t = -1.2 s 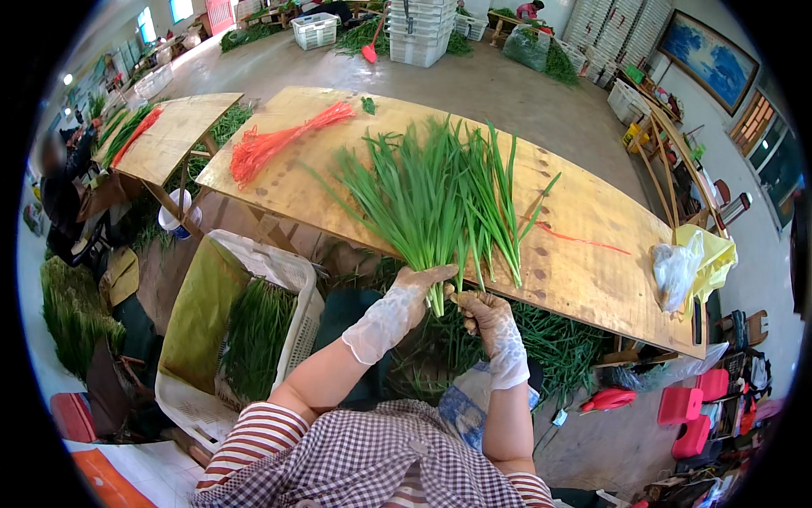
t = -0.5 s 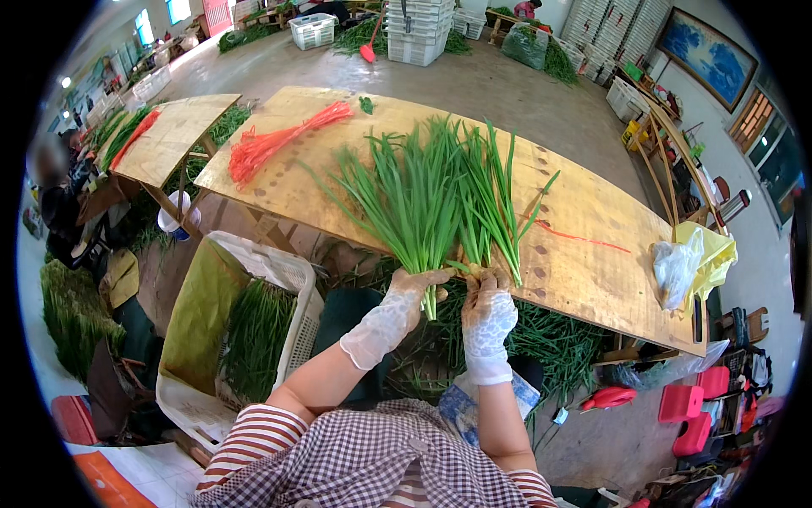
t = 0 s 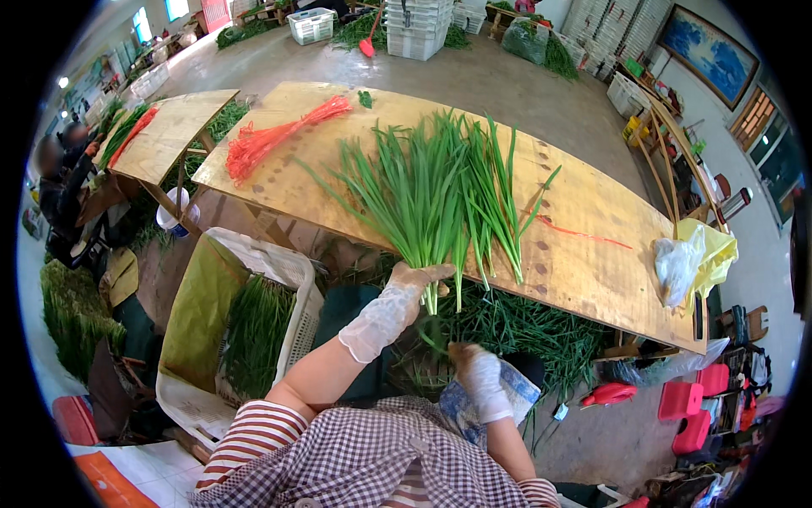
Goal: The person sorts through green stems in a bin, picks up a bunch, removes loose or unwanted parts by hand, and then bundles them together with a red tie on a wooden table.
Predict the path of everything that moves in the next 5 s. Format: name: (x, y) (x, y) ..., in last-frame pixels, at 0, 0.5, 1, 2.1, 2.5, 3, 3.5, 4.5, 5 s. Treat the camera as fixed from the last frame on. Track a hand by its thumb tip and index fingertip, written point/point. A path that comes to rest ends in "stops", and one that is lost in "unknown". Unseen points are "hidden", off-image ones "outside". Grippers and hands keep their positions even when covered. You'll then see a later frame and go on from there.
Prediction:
bunch of green chives: (414, 206) (412, 209) (409, 208) (412, 204) (420, 211) (427, 211) (413, 211) (426, 216) (536, 167)
loose green chive stalks: (501, 206) (501, 206) (501, 206) (501, 206) (501, 206) (501, 206) (473, 233) hidden hidden
left hand: (448, 266)/(441, 263) (444, 279)/(437, 271) (443, 279)/(435, 268) (448, 270)/(443, 261) (457, 280)/(451, 272) (457, 278)/(460, 276) (451, 272)/(455, 269) (462, 289)/(462, 272) (497, 242)/(502, 226)
right hand: (454, 347)/(454, 346) (445, 303)/(446, 301) (454, 287)/(449, 288) (478, 277)/(489, 281) (457, 294)/(461, 294) (459, 289)/(469, 295) (474, 279)/(484, 281) (471, 311)/(477, 290) (495, 205)/(495, 196)

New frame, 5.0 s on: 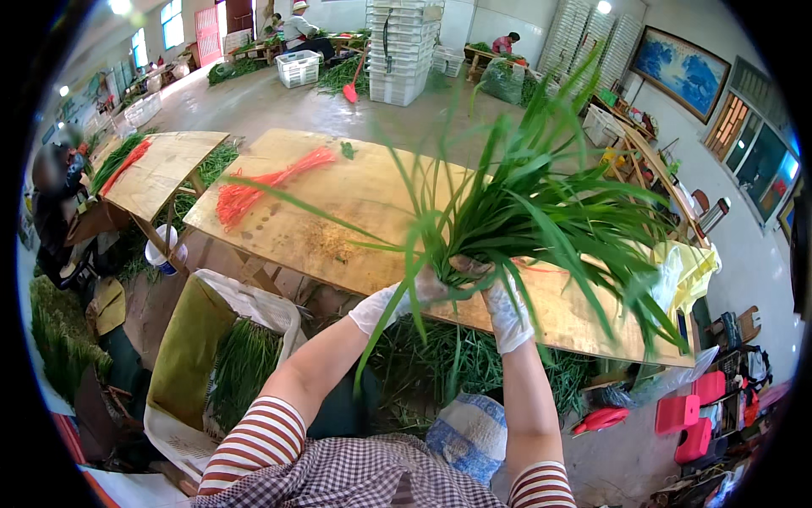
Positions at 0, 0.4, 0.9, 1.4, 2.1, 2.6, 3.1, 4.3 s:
bunch of green chives: (507, 210) (451, 248) (448, 258) (449, 257) (446, 178) (501, 211) (513, 189) (552, 258)
left hand: (473, 284)/(477, 269) (486, 288)/(502, 288) (483, 310)/(493, 310) (483, 331)/(484, 315) (464, 309)/(483, 283) (488, 267)/(491, 264) (507, 244)/(495, 218) (528, 294)/(527, 283)
right hand: (470, 250)/(470, 241) (541, 330)/(548, 304) (524, 343)/(522, 315) (471, 294)/(474, 278) (466, 257)/(474, 242) (498, 260)/(503, 251) (460, 274)/(478, 252) (550, 300)/(562, 296)

